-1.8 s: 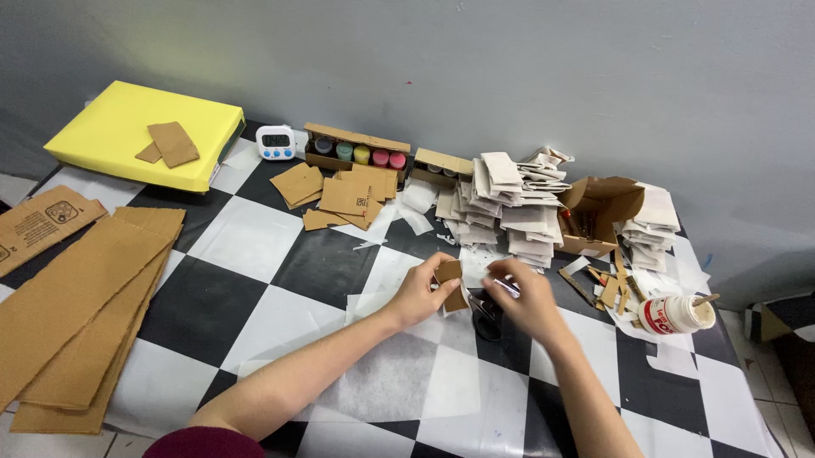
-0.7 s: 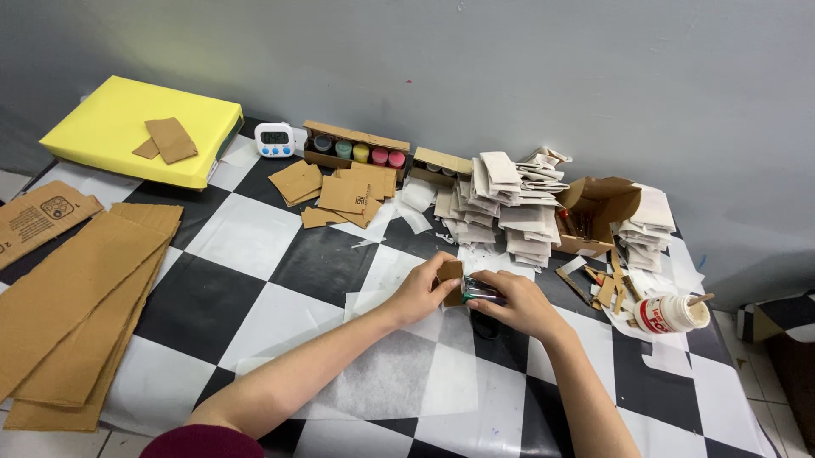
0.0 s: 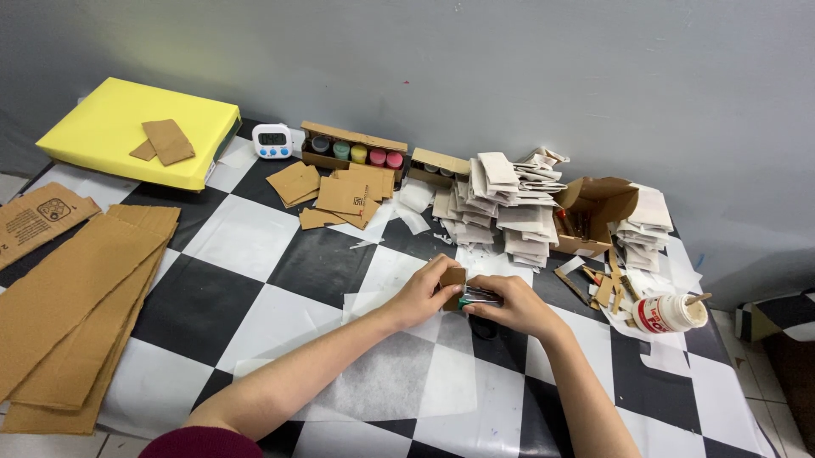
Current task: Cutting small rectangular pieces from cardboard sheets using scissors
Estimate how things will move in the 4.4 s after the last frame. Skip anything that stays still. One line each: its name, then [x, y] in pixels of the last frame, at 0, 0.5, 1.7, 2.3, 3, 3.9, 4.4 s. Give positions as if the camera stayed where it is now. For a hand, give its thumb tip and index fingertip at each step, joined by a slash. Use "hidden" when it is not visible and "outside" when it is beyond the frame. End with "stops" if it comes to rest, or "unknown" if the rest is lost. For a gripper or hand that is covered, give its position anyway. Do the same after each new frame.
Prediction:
small cardboard piece wrapped in white paper: [452, 286] [456, 285] [456, 273] [449, 265] [456, 264] [442, 263] [437, 256]
green and silver stapler: [479, 299] [483, 299] [488, 283] [501, 279] hidden [500, 277] [500, 277]
black-handled scissors: [483, 324] [483, 324] [483, 324] [483, 324] [483, 324] [474, 306] [474, 302]
left hand: [461, 287]/[461, 273] [468, 305]/[466, 278] [450, 281]/[453, 256] [445, 268]/[445, 251] [450, 269]/[453, 256] [440, 259]/[441, 245] [434, 251]/[430, 244]
right hand: [466, 308]/[463, 290] [469, 309]/[469, 299] [482, 287]/[480, 281] [490, 288]/[504, 269] [465, 286]/[465, 284] [484, 316]/[482, 296] [496, 325]/[488, 302]

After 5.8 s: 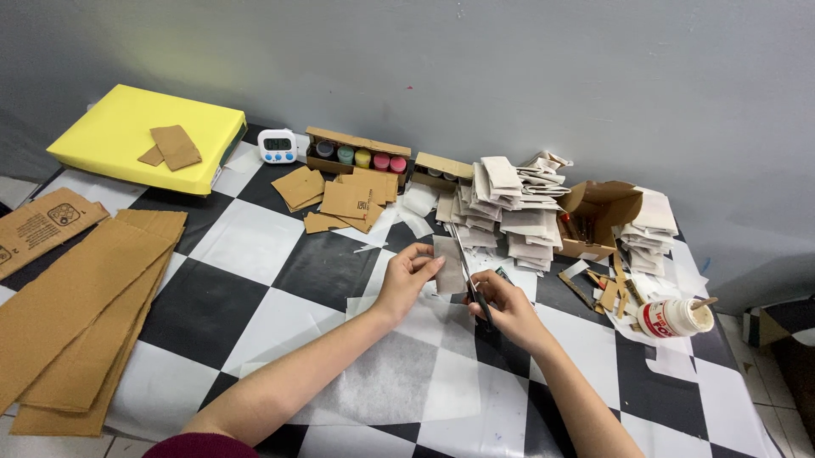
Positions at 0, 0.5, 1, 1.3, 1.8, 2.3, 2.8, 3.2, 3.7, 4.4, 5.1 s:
small cardboard piece wrapped in white paper: [448, 265] [448, 264] [446, 264] [438, 256] [440, 261] [443, 264] [441, 262] [444, 266] [445, 267] [451, 279] [462, 307]
black-handled scissors: [470, 282] [469, 282] [468, 284] [498, 277] [475, 289] [476, 287] [474, 285] [474, 286] [471, 285] [492, 271] [480, 276]
left hand: [444, 259]/[440, 253] [442, 259]/[439, 253] [442, 258]/[440, 252] [434, 250]/[438, 243] [441, 255]/[444, 248] [443, 256]/[446, 250] [439, 254]/[442, 250] [444, 260]/[447, 254] [444, 261]/[447, 256] [450, 274]/[450, 266] [461, 292]/[467, 279]
right hand: [464, 308]/[464, 288] [463, 299]/[461, 283] [461, 295]/[462, 287] [494, 294]/[488, 279] [473, 318]/[470, 299] [476, 312]/[472, 297] [474, 308]/[471, 293] [472, 312]/[469, 294] [464, 311]/[465, 296] [471, 288]/[486, 266] [468, 294]/[479, 269]

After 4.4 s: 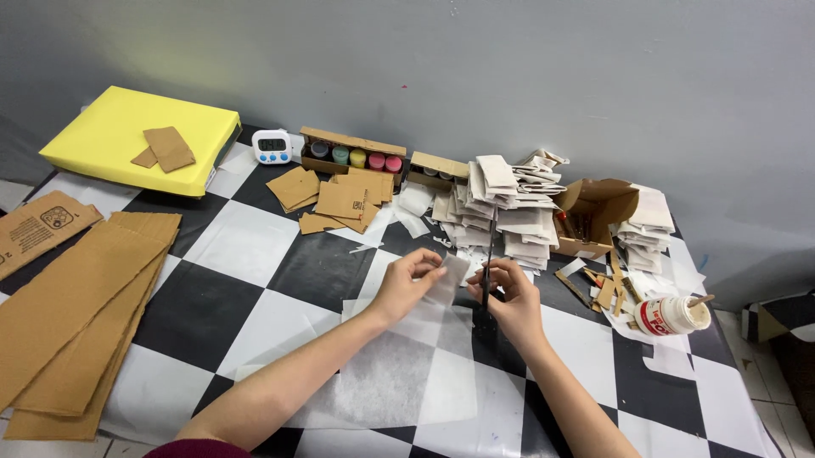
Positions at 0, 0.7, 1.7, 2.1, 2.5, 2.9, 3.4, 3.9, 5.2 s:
small cardboard piece wrapped in white paper: [447, 279] [458, 307] [446, 283] [431, 251] [434, 257] [438, 264] [439, 265] [439, 266] [434, 255]
black-handled scissors: [488, 270] [476, 275] [476, 271] [482, 276] [473, 282] [475, 284] [476, 285] [477, 285] [471, 300]
left hand: [445, 274]/[445, 265] [457, 291]/[463, 278] [457, 285]/[460, 278] [426, 246]/[427, 246] [432, 250]/[432, 250] [439, 259]/[440, 257] [436, 260]/[438, 259] [436, 260]/[437, 260] [430, 249]/[430, 249]
right hand: [467, 288]/[482, 265] [463, 294]/[475, 268] [464, 292]/[476, 266] [472, 293]/[477, 269] [469, 307]/[470, 286] [474, 310]/[473, 289] [477, 310]/[472, 291] [478, 309]/[474, 291] [478, 323]/[479, 302]

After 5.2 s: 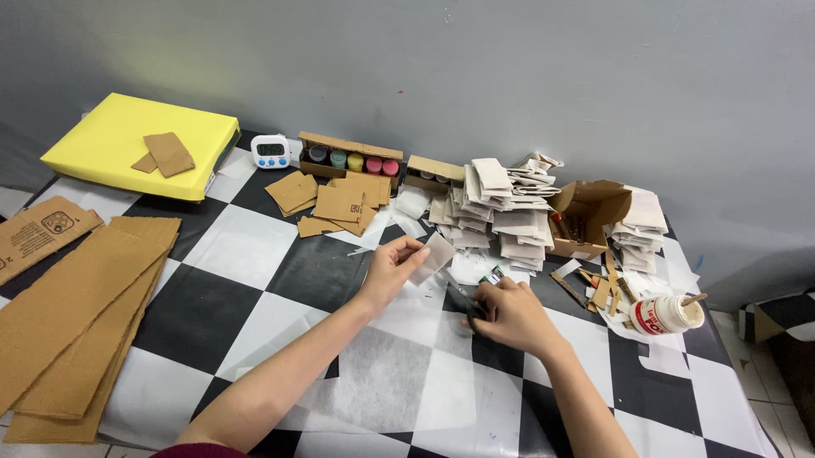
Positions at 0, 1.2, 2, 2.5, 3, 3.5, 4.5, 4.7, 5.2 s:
small cardboard piece wrapped in white paper: [432, 257] [452, 283] [530, 171] stops
black-handled scissors: [469, 300] [445, 320] [445, 320] [445, 320] [446, 290] [458, 292] [437, 310] stops
left hand: [428, 252]/[428, 252] [444, 278]/[442, 283] [432, 267]/[430, 280] [429, 291]/[429, 284] [416, 318]/[409, 301] [412, 292]/[407, 288] [369, 225]/[340, 192] [364, 217]/[335, 191] [365, 215]/[343, 187]
right hand: [476, 324]/[477, 303] [445, 306]/[436, 304] [543, 182]/[545, 158] [486, 296]/[487, 270] [459, 321]/[461, 301] [478, 313]/[481, 298] stops

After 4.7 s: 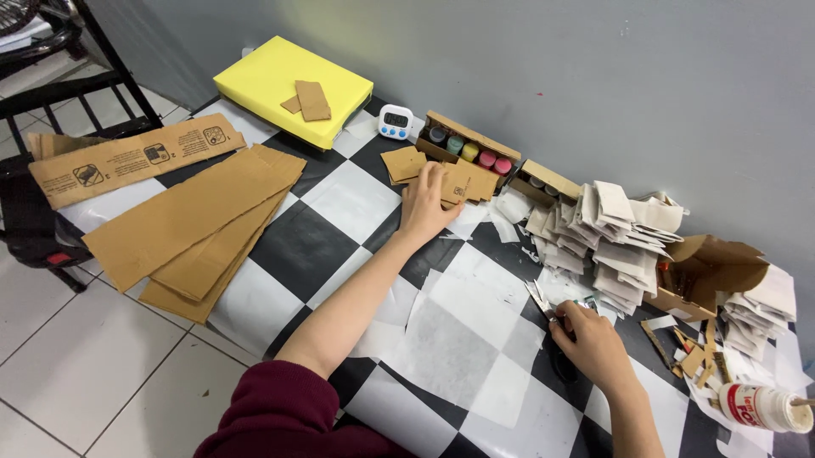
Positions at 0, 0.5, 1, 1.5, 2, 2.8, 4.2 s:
black-handled scissors: [550, 314] [553, 314] [555, 314] [555, 314] [563, 318] [589, 331] [632, 313]
small cardboard rectangle with black print: [455, 186] [458, 184] [456, 179] [477, 194] stops
plain cardboard rectangle: hidden hidden hidden [451, 182] [448, 172] [539, 256] [544, 247]
left hand: [464, 204]/[445, 172] [467, 203]/[455, 170] [437, 195]/[472, 165] [454, 202]/[447, 153] [447, 173]/[440, 166] [541, 255]/[540, 240] [541, 251]/[539, 248]
right hand: [554, 327]/[558, 319] [554, 328]/[558, 321] [554, 327]/[557, 322] [554, 327]/[558, 322] [558, 344]/[557, 311] [574, 365]/[569, 334] [544, 333]/[544, 321]

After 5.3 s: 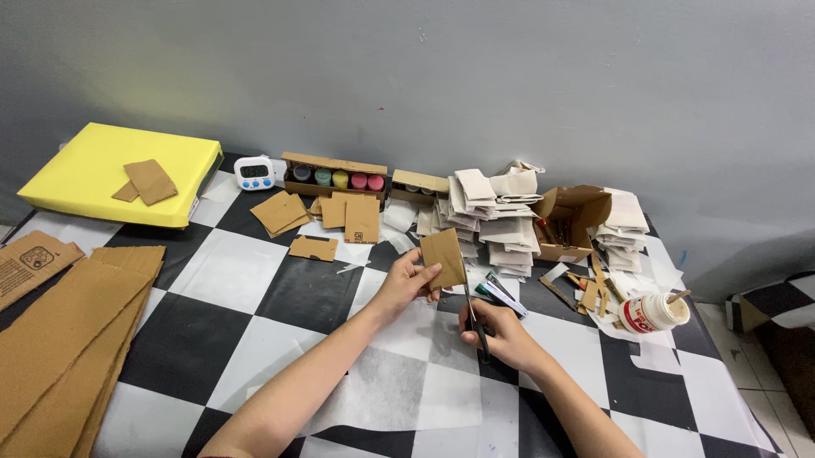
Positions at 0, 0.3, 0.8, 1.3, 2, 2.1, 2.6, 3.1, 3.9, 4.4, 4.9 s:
plain cardboard rectangle: [442, 258] [443, 259] [442, 259] [441, 259] [446, 263] [446, 264] [448, 268] [446, 268] [450, 274] stops
left hand: [441, 265]/[441, 257] [443, 267]/[442, 260] [444, 266]/[442, 260] [443, 266]/[442, 259] [445, 274]/[444, 266] [446, 273]/[445, 265] [445, 278]/[445, 266] [445, 278]/[445, 267] [451, 285]/[451, 270] stops

